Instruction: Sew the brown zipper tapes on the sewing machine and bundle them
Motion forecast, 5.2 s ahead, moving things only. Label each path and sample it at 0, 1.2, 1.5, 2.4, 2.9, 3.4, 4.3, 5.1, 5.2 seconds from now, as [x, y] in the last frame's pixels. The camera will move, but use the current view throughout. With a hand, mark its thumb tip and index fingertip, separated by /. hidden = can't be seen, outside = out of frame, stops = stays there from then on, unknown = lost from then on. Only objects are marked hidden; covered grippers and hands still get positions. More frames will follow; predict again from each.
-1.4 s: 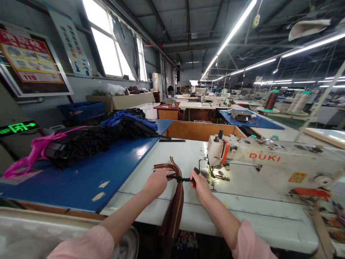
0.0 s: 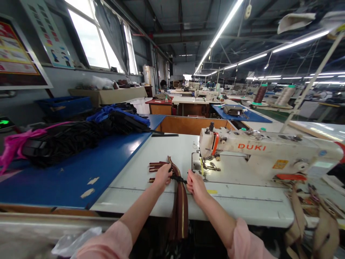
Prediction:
bundle of brown zipper tapes: [180, 198] [183, 197] [182, 194] [181, 193] [182, 194] [184, 196] [175, 191] [179, 201] [181, 203]
black fabric tie strip: [179, 178] [181, 176] [177, 172] [181, 176] [190, 171] [187, 177] [186, 176] [187, 180] [187, 182]
left hand: [172, 161]/[171, 169] [182, 185]/[183, 187] [184, 178]/[182, 181] [180, 178]/[181, 181] [188, 174]/[193, 172] [182, 174]/[185, 179] [179, 179]/[180, 181] [181, 190]/[187, 182] [183, 190]/[187, 185]
right hand: [186, 168]/[191, 182] [177, 170]/[180, 178] [183, 169]/[182, 166] [180, 176]/[183, 183] [181, 178]/[185, 185] [185, 169]/[185, 181] [182, 182]/[185, 177] [188, 183]/[190, 182] [189, 182]/[189, 181]

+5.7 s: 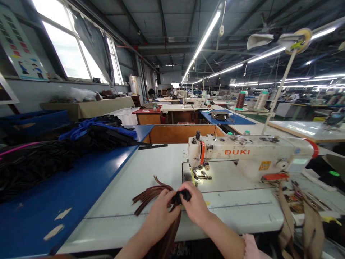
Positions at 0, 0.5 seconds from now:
bundle of brown zipper tapes: [174, 222] [172, 215]
left hand: [177, 205]/[181, 197] [175, 198]/[179, 197]

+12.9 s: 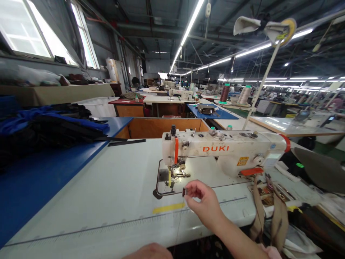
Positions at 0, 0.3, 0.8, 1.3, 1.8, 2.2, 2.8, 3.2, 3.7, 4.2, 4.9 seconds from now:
metal bobbin case: hidden hidden [154, 200] [175, 235] [175, 235] [172, 230] [162, 223] [136, 203] [135, 200] [134, 198] [134, 198]
bobbin with brown thread: [184, 192] [185, 189] [178, 224] [182, 203] [179, 212] [176, 207] [171, 229] [172, 221] [169, 211] [172, 203] [159, 223]
right hand: [186, 198]/[186, 192] [188, 190]/[188, 186] [185, 232]/[176, 228] [184, 210]/[182, 200] [187, 219]/[178, 215] [178, 211]/[178, 202] [175, 238]/[169, 228] [173, 229]/[169, 220] [172, 209]/[172, 204] [174, 202]/[175, 200] [161, 225]/[162, 217]

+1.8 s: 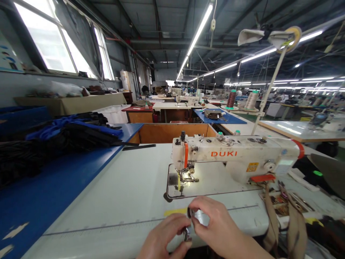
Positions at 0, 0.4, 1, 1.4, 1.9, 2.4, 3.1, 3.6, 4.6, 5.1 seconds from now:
metal bobbin case: [187, 235] [184, 229] [175, 223] [149, 204] [148, 201] stops
bobbin with brown thread: [190, 213] [188, 208] [183, 228] [183, 222] [181, 212] [183, 205] [172, 222] [160, 232] outside outside
left hand: [185, 240]/[193, 224] [186, 241]/[185, 222] [177, 232]/[177, 217] [150, 209]/[155, 202] [156, 200]/[161, 190] [175, 217]/[176, 225] [168, 226]/[169, 233] [150, 254]/outside outside outside
right hand: [198, 220]/[189, 216] [189, 211]/[188, 204] [187, 237]/[182, 227] [184, 230]/[181, 221] [183, 209]/[183, 206] [185, 203]/[185, 202] [173, 224]/[174, 217] [164, 238]/[160, 229] outside outside

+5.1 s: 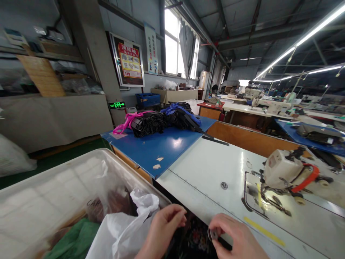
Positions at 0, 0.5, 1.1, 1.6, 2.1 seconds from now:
bobbin with brown thread: [212, 235] [211, 237] [205, 236] hidden hidden
small grey bobbin drawer: hidden hidden [150, 191] [146, 198] [145, 199]
left hand: [183, 214]/[185, 219] [157, 177]/[159, 178] [140, 190]/[146, 192] [133, 200]/[141, 199] [134, 202]/[141, 201]
right hand: [221, 243]/[213, 239] [218, 246]/[209, 240] [211, 243]/[203, 238] [155, 205]/[152, 203] [149, 207]/[146, 208]

